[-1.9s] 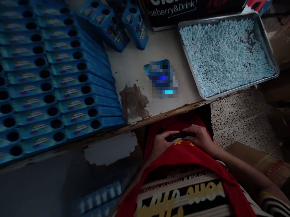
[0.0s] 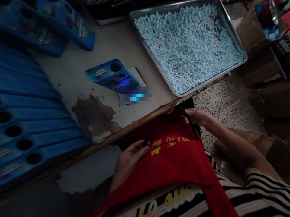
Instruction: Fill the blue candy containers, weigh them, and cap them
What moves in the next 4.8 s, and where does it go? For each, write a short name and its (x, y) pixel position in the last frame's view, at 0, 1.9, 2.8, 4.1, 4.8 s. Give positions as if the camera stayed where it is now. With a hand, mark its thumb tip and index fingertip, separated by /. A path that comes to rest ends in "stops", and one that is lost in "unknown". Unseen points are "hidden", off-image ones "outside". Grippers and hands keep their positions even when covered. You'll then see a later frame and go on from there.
black phone: (191, 123) (153, 139) (154, 139) hidden hidden
right hand: (181, 111)/(183, 114) (151, 137)/(165, 137) (153, 139)/(164, 140) (182, 70)/(184, 58) (195, 36)/(195, 46)

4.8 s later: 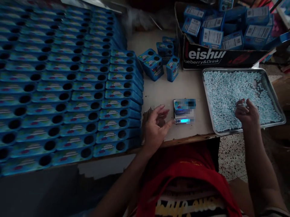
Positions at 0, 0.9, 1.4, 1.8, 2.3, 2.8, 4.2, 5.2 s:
blue candy container: (184, 106) (215, 99) (230, 101) (228, 101) (189, 104) (187, 107) (187, 105) (186, 105)
handful of pale blue candies: (242, 109) (248, 95) (255, 96) hidden hidden hidden hidden hidden
left hand: (173, 120)/(165, 106) (216, 105)/(213, 95) (230, 105)/(231, 98) (225, 105)/(228, 97) (193, 106)/(185, 98) (174, 116)/(169, 107) (188, 108)/(185, 100) (190, 109)/(182, 100)
right hand: (246, 98)/(242, 103) (261, 83)/(248, 89) (284, 79)/(256, 90) (273, 83)/(257, 89) (223, 105)/(223, 99) (235, 96)/(237, 100) (220, 103)/(223, 95) (228, 99)/(228, 99)

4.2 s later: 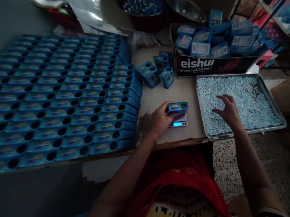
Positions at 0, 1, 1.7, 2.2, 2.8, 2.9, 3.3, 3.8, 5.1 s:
blue candy container: (178, 108) (176, 108) (175, 109) (176, 109) (195, 101) (194, 105) (177, 107) (175, 111) (179, 109)
left hand: (179, 112)/(176, 104) (180, 113)/(173, 104) (169, 112)/(159, 98) (176, 114)/(168, 102) (195, 110)/(201, 110) (192, 107)/(198, 107) (178, 110)/(169, 103) (161, 116)/(150, 104) (181, 115)/(183, 104)
right hand: (211, 106)/(215, 99) (218, 102)/(220, 102) (208, 100)/(209, 99) (201, 99)/(200, 100) (199, 105)/(195, 107) (198, 104)/(194, 106) (200, 105)/(200, 101) (223, 105)/(224, 103) (184, 94)/(184, 94)

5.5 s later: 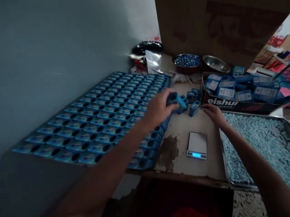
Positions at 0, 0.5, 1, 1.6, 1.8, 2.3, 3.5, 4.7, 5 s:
blue candy container: (176, 101) (170, 93) (168, 95) stops
blue candy container: (194, 108) (193, 109) (199, 141) (201, 142) (201, 142) (201, 142) (239, 138) (200, 142) (200, 142)
left hand: (177, 105)/(177, 94) (173, 95)/(175, 92) (162, 114)/(167, 109) (181, 158)/(187, 154) (183, 149)/(187, 143) (186, 147)/(187, 136) (233, 133)/(240, 136) (173, 163)/(178, 157) (171, 154)/(170, 147)
right hand: (203, 110)/(201, 108) (198, 107)/(198, 106) (205, 142)/(205, 143) (242, 151)/(243, 147) (226, 149)/(228, 148) (210, 138)/(208, 140) unknown

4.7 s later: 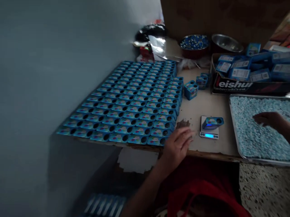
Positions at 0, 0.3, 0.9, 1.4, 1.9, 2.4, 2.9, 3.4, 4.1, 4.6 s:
blue candy container: (213, 123) (213, 123) (213, 123) (213, 123) (232, 111) (218, 113) (212, 120) stops
left hand: (189, 138)/(194, 132) (187, 130)/(186, 124) (200, 129)/(194, 119) (207, 128)/(200, 115) (228, 117)/(237, 116) (220, 118)/(214, 111) (203, 125)/(199, 116) (199, 126)/(198, 120) (199, 131)/(195, 125) (196, 127)/(193, 119)

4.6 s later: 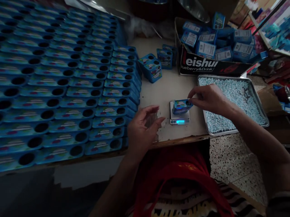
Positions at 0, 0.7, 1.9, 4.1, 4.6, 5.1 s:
blue candy container: (182, 107) (182, 107) (182, 107) (131, 22) (126, 47) (127, 47)
blue candy container: (153, 70) (153, 70) (153, 70) (154, 69) (173, 89) (182, 107)
left hand: (164, 117)/(159, 107) (165, 120)/(162, 110) (175, 115)/(164, 101) (130, 19)/(126, 9) (138, 50)/(132, 45) (129, 55)/(125, 47)
right hand: (191, 99)/(189, 99) (190, 96)/(182, 96) (203, 95)/(195, 91) (162, 66)/(157, 60) (177, 88)/(179, 90) (209, 114)/(209, 106)

